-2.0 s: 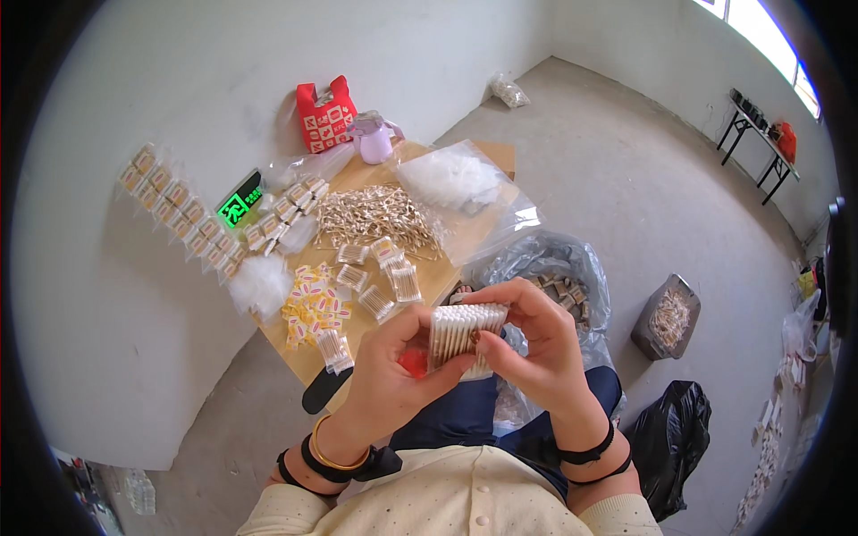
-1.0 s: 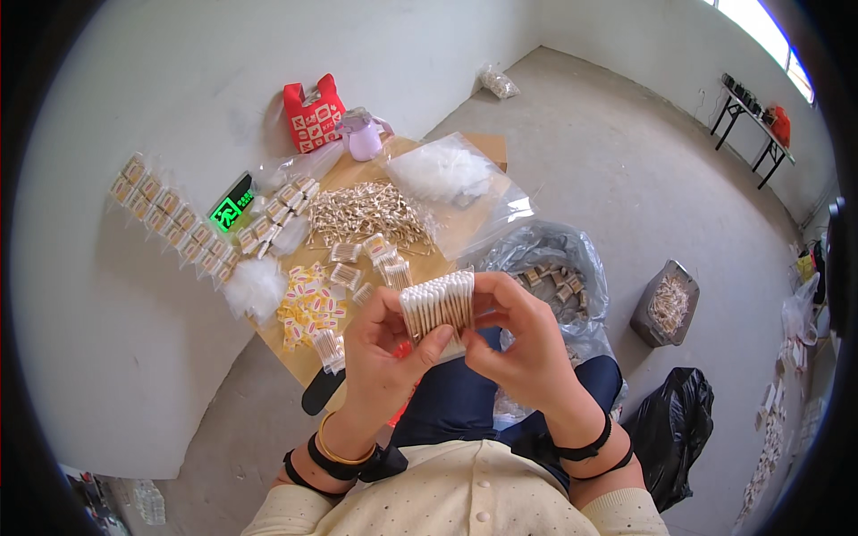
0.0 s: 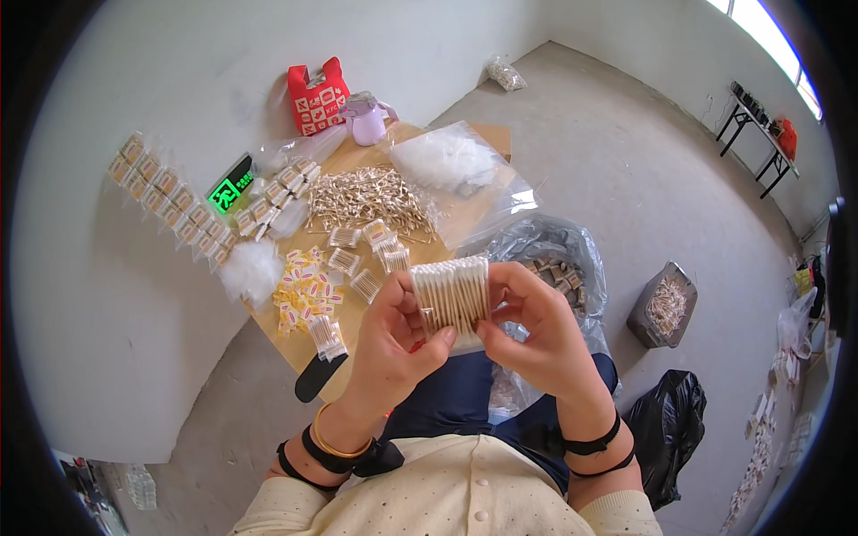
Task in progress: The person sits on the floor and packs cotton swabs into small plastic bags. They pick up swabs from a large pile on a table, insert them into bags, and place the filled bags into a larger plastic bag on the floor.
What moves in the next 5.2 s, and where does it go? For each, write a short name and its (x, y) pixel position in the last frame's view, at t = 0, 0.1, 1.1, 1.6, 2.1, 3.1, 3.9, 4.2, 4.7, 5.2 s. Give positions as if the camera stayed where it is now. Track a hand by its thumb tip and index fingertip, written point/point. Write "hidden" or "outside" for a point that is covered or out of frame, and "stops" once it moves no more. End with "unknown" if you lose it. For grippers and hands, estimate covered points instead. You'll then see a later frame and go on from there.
clear bag of cotton swabs: (450, 299) (451, 301) (458, 302) (454, 302) (457, 297) (461, 338) (456, 335) (459, 335) (471, 349) (482, 366)
left hand: (455, 333)/(437, 286) (456, 336)/(438, 289) (461, 326)/(445, 286) (464, 335)/(446, 283) (463, 336)/(451, 285) (472, 342)/(470, 323) (452, 338)/(450, 323) (463, 347)/(451, 320) (472, 356)/(462, 320) (480, 382)/(481, 349)
right hand: (480, 326)/(470, 280) (480, 328)/(471, 282) (478, 325)/(478, 289) (475, 327)/(475, 287) (479, 320)/(479, 278) (499, 346)/(500, 328) (494, 342)/(498, 323) (494, 341)/(500, 317) (494, 359)/(495, 328) (502, 377)/(503, 341)

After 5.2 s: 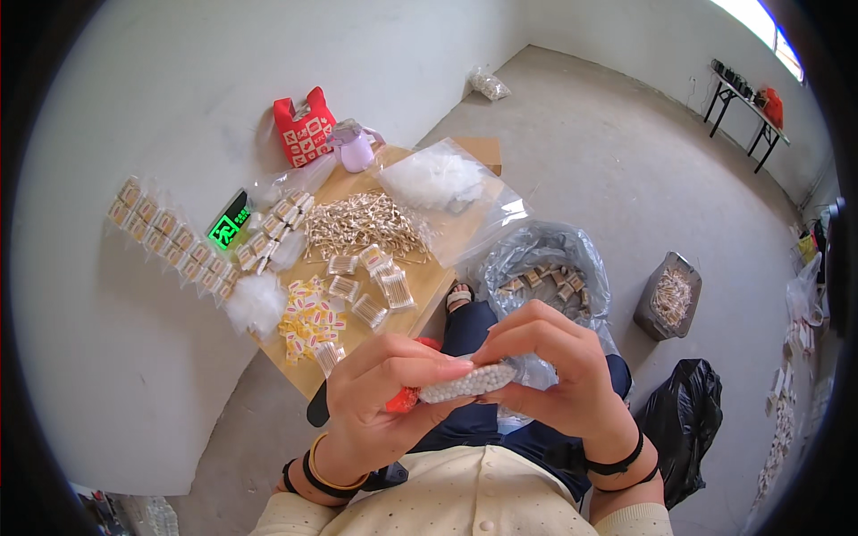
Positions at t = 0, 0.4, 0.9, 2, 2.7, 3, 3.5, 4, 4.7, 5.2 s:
clear bag of cotton swabs: (466, 381) (472, 386) (472, 388) (441, 385) (406, 353) (410, 329) (401, 316) (388, 313) (356, 326) (355, 327)
left hand: (467, 396)/(462, 365) (469, 405)/(461, 374) (451, 402)/(449, 381) (441, 385)/(449, 354) (425, 365)/(403, 322) (378, 316)/(379, 317) (364, 304)/(380, 318) (350, 302)/(371, 312) (331, 312)/(361, 318) (332, 316)/(363, 324)
right hand: (488, 390)/(483, 357) (492, 388)/(488, 364) (481, 410)/(470, 378) (422, 409)/(386, 379) (432, 358)/(420, 331) (439, 311)/(436, 305) (431, 275)/(448, 301) (411, 275)/(422, 295) (348, 302)/(365, 302) (348, 303)/(363, 309)

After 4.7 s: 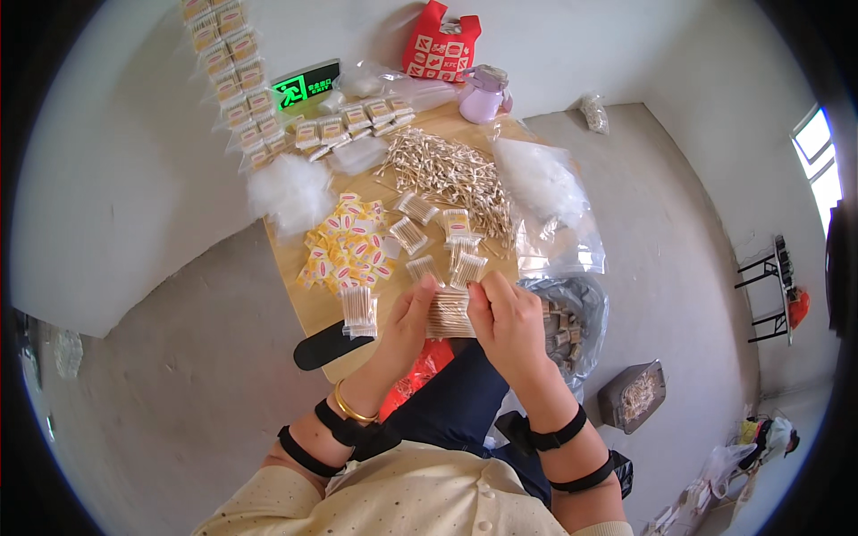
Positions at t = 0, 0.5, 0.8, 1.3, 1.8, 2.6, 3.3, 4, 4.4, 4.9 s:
clear bag of cotton swabs: (452, 312) (423, 296) (418, 303) (415, 310) (477, 300) (546, 365) (478, 281) (391, 125) (392, 113) (386, 102)
left hand: (423, 277)/(448, 299) (398, 267)/(424, 293) (385, 291)/(392, 291) (378, 306)/(375, 295) (479, 315)/(481, 286) (535, 381)/(567, 363) (473, 307)/(480, 258) (396, 119)/(391, 122) (389, 102)/(387, 107) (382, 106)/(371, 102)
right hand: (467, 287)/(487, 299) (440, 272)/(450, 288) (426, 282)/(438, 292) (428, 288)/(436, 293) (491, 306)/(482, 296) (535, 336)/(532, 326) (501, 280)/(501, 282) (548, 294)/(543, 295) (562, 317)/(560, 317) (557, 325)/(554, 326)

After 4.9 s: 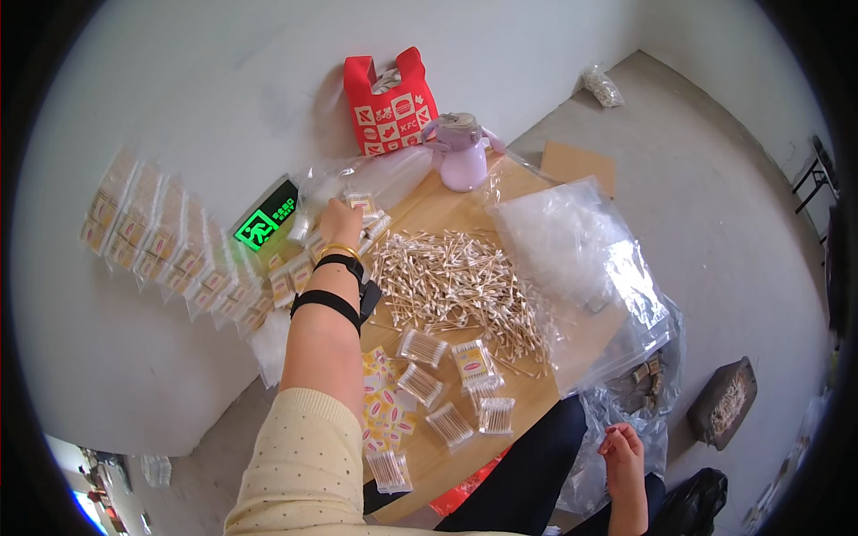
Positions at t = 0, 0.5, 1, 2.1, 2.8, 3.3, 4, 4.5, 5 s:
clear bag of cotton swabs: (449, 425) (449, 425) (449, 425) (455, 467) outside outside outside outside outside
left hand: (355, 210)/(342, 209) (381, 217)/(378, 212) (443, 421)/(427, 412) (459, 468)/(451, 451) outside outside outside outside outside
right hand: (615, 431)/(611, 431) (615, 431)/(611, 431) (603, 443)/(595, 445) (596, 504)/(589, 503) outside outside outside outside outside

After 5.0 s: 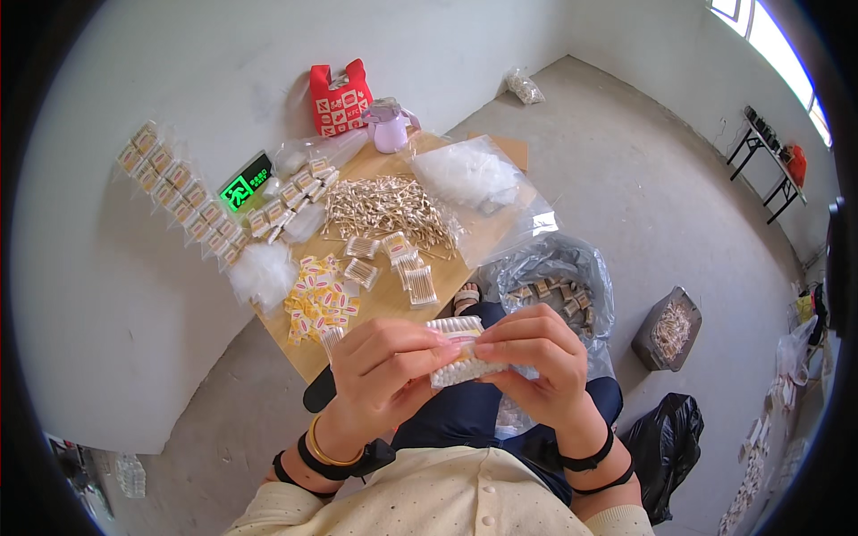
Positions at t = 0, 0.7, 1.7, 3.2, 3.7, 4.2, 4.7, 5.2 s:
clear bag of cotton swabs: (463, 351) (453, 366) (384, 296) (404, 318) (413, 317) (556, 395) (607, 428) (618, 440)
left hand: (443, 364)/(451, 351) (443, 366)/(446, 361) (388, 292)/(399, 281) (390, 359)/(403, 362) (423, 326)/(424, 309) (537, 399)/(548, 375) (578, 441)/(599, 429) (582, 431)/(616, 425)
right hand: (479, 374)/(481, 349) (479, 389)/(475, 390) (406, 280)/(419, 294) (402, 306)/(411, 308) (442, 336)/(441, 315) (541, 412)/(554, 381) (595, 438)/(615, 425) (601, 452)/(626, 434)

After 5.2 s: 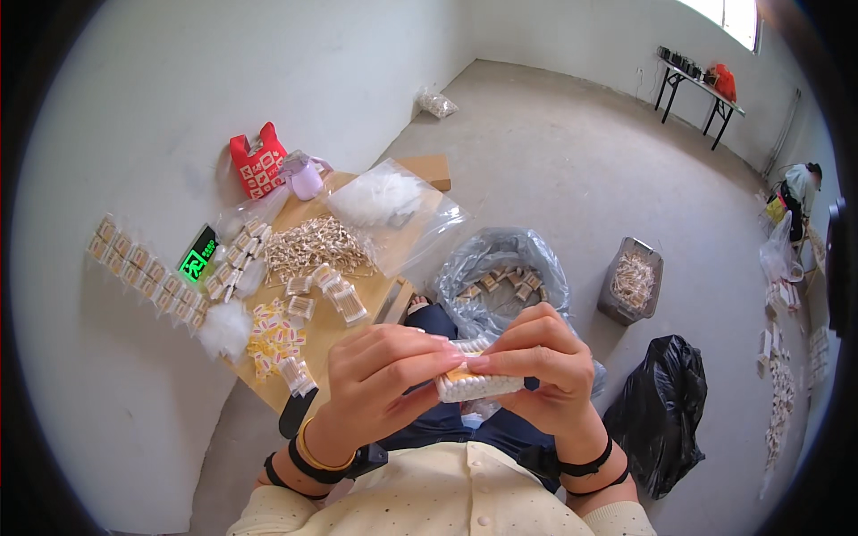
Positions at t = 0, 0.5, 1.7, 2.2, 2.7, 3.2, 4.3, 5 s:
clear bag of cotton swabs: (476, 371) (464, 376) (460, 371) (454, 373) (459, 375) (454, 381) (467, 361) (459, 366)
left hand: (445, 372)/(458, 355) (435, 361)/(453, 350) (445, 405)/(446, 410) (440, 402)/(444, 405) (446, 401)/(451, 405) (438, 396)/(446, 399) (454, 375)/(461, 349) (458, 380)/(459, 353)
right hand: (476, 391)/(475, 362) (464, 403)/(457, 368) (481, 398)/(484, 410) (479, 399)/(475, 409) (475, 413)/(473, 421) (478, 412)/(474, 423) (479, 370)/(475, 347) (478, 375)/(472, 350)

